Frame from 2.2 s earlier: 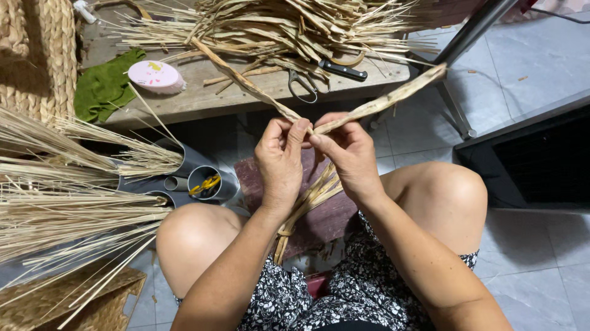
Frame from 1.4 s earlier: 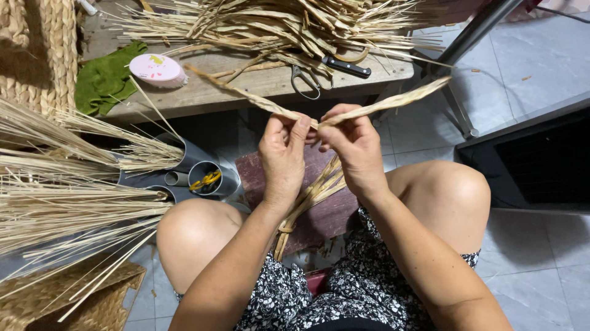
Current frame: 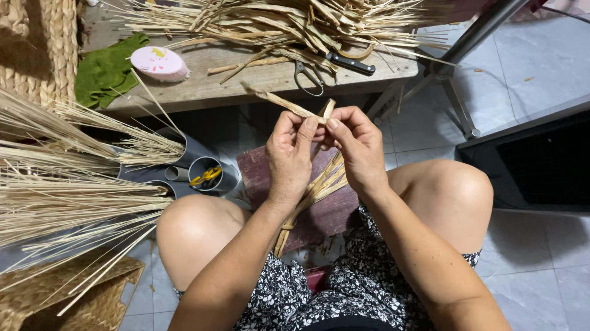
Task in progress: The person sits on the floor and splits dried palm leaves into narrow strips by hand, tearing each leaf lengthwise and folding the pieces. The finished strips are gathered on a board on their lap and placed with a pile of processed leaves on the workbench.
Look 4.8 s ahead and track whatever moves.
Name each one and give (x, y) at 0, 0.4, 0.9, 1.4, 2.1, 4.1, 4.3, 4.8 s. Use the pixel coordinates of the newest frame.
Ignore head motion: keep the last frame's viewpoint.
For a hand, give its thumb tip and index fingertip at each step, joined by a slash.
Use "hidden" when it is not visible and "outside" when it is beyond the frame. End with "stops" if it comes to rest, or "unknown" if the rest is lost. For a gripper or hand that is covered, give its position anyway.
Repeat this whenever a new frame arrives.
dried palm leaf strip: (322, 120) (334, 124) (328, 125) (330, 121) (326, 124) hidden hidden hidden
left hand: (313, 118)/(314, 124) (312, 118)/(318, 120) (314, 118)/(313, 119) (325, 125)/(322, 122) (306, 116)/(309, 120) (247, 123)/(242, 111) (293, 167)/(290, 154) (315, 223)/(319, 210)
right hand: (334, 122)/(330, 121) (348, 112)/(342, 115) (353, 112)/(345, 114) (346, 114)/(347, 111) (343, 115)/(345, 112) (330, 109)/(329, 104) (362, 145)/(346, 135) (374, 119)/(371, 112)

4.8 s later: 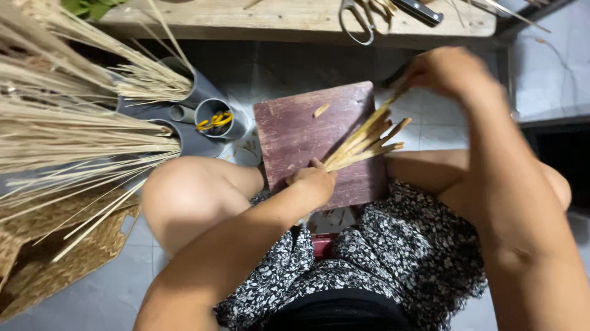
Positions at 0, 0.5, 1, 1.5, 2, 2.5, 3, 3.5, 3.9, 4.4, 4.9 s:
dried palm leaf strip: (361, 131) (430, 85) (371, 94) (369, 95) (370, 100) (371, 101) (365, 95) (379, 95) (366, 80) (353, 72) (352, 71)
left hand: (322, 187)/(327, 174) (396, 149)/(400, 139) (368, 108)/(358, 96) (364, 105)/(358, 92) (365, 108)/(357, 102) (364, 109)/(358, 103) (356, 100)/(351, 91) (371, 109)/(362, 99) (346, 82)/(349, 69) (329, 67)/(334, 52) (333, 68)/(342, 54)
right hand: (412, 84)/(410, 75) (489, 46)/(498, 32) (384, 102)/(381, 95) (378, 103)/(383, 93) (374, 103)/(381, 101) (381, 100)/(380, 99) (369, 101)/(373, 86) (397, 76)/(389, 73) (403, 66)/(390, 65) (396, 68)/(395, 65) (386, 80)/(394, 62)

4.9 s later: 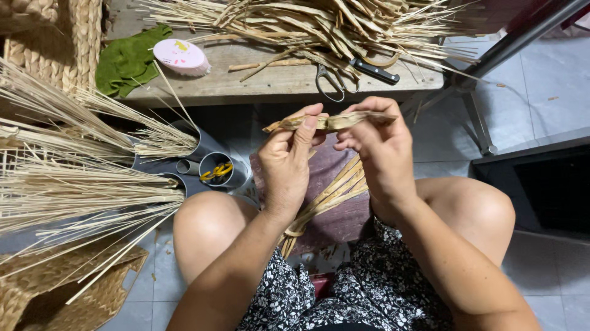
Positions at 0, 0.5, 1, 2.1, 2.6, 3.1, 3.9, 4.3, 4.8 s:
dried palm leaf strip: (328, 122) (330, 128) (338, 123) (382, 85) (373, 103) (337, 119) (336, 121) (329, 124) (330, 123)
left hand: (311, 121)/(319, 110) (318, 125)/(326, 116) (331, 128)/(331, 115) (368, 92)/(371, 89) (359, 99)/(364, 99) (323, 114)/(326, 114) (330, 123)/(326, 119) (314, 117)/(319, 122) (317, 117)/(320, 120)
right hand: (357, 127)/(362, 112) (338, 137)/(344, 123) (364, 114)/(361, 113) (410, 95)/(403, 103) (393, 95)/(395, 107) (364, 112)/(366, 110) (356, 113)/(360, 112) (341, 123)/(343, 115) (361, 113)/(356, 113)

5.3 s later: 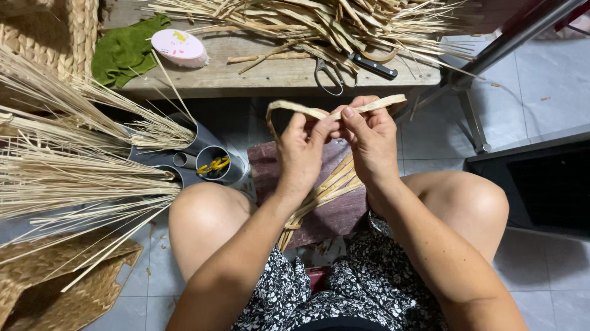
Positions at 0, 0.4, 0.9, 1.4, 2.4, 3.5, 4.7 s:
left hand: (324, 115)/(323, 114) (313, 111)/(316, 115) (322, 112)/(324, 111) (330, 128)/(330, 133) (188, 87)/(196, 69) (336, 203)/(320, 174) (274, 198)/(270, 178)
right hand: (351, 108)/(353, 104) (339, 114)/(345, 108) (335, 125)/(339, 123) (342, 141)/(355, 117) outside (358, 154)/(354, 150) (426, 95)/(431, 96)

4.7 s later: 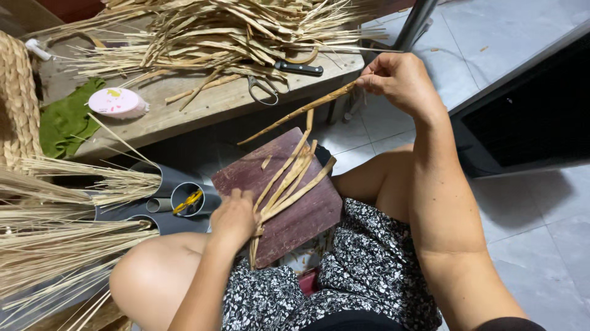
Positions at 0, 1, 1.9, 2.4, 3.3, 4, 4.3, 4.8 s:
dried palm leaf strip: (300, 110) (280, 107) (292, 131) (282, 133) (282, 137) (286, 133) (276, 129) (273, 128)
left hand: (256, 215)/(248, 198) (245, 285)/(229, 262) (283, 144)/(276, 134) (280, 141)/(268, 136) (276, 139)/(270, 135) (292, 142)/(276, 130) (260, 131)/(263, 119) (268, 135)/(255, 118)
right hand: (360, 79)/(365, 79) (335, 80)/(342, 78) (303, 134)/(300, 125) (290, 138)/(291, 133) (288, 136)/(288, 132) (303, 120)/(300, 121) (308, 107)/(298, 111) (298, 118)/(298, 116)

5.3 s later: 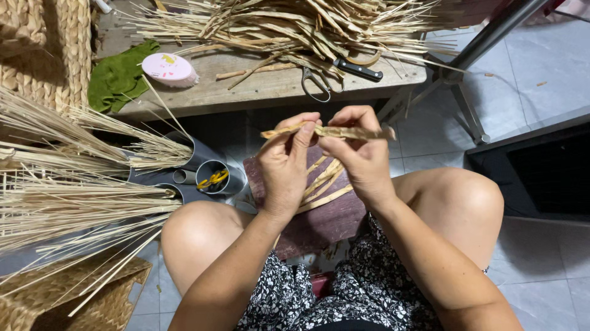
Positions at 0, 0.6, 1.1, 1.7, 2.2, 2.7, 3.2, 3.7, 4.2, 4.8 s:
dried palm leaf strip: (320, 131) (319, 131) (324, 132) (317, 130) (315, 130) (318, 130) (322, 130) (324, 133) (324, 137) (316, 145)
left hand: (309, 125)/(314, 118) (307, 123)/(310, 120) (323, 134)/(319, 127) (299, 123)/(303, 122) (308, 124)/(310, 131) (307, 125)/(309, 129) (314, 129)/(314, 129) (298, 127)/(302, 126) (293, 121)/(296, 119) (313, 145)/(319, 144)
right hand: (328, 138)/(339, 123) (350, 117)/(347, 119) (341, 123)/(343, 118) (337, 121)/(339, 120) (323, 134)/(330, 121) (348, 116)/(347, 116) (336, 124)/(337, 122) (341, 121)/(342, 121) (345, 121)/(349, 122) (332, 156)/(335, 117)

